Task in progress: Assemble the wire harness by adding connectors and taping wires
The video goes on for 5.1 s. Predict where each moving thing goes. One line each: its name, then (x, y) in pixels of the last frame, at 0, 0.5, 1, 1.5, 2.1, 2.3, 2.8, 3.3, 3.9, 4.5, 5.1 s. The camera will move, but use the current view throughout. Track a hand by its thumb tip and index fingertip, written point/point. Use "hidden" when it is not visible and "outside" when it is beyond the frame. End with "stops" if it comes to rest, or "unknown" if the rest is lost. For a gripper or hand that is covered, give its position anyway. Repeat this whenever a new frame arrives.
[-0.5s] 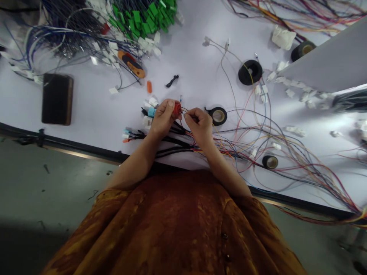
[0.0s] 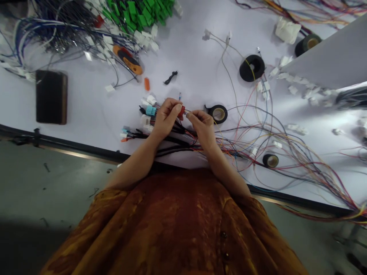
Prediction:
red connector: (181, 112) (180, 110) (182, 112) (183, 113) (180, 112) (174, 108) (169, 104) (169, 104) (174, 107) stops
thin dark wire: hidden hidden hidden hidden hidden hidden (273, 146) (356, 164) (181, 110) (185, 108) (188, 109)
left hand: (180, 104)/(181, 107) (177, 102)/(180, 108) (181, 105)/(181, 109) (182, 106)/(182, 110) (178, 103)/(179, 106) (169, 98)/(172, 103) (163, 94)/(166, 101) (166, 95)/(168, 101) (172, 96)/(173, 101) (169, 94)/(175, 99) (171, 95)/(177, 100)
right hand: (187, 113)/(187, 118) (186, 115)/(186, 119) (189, 114)/(188, 117) (187, 114)/(188, 120) (188, 118)/(189, 123) (196, 128)/(196, 128) (271, 149)/(271, 151) (349, 156)/(327, 160) (184, 123)/(181, 116) (190, 109)/(189, 113) (192, 111)/(191, 115)

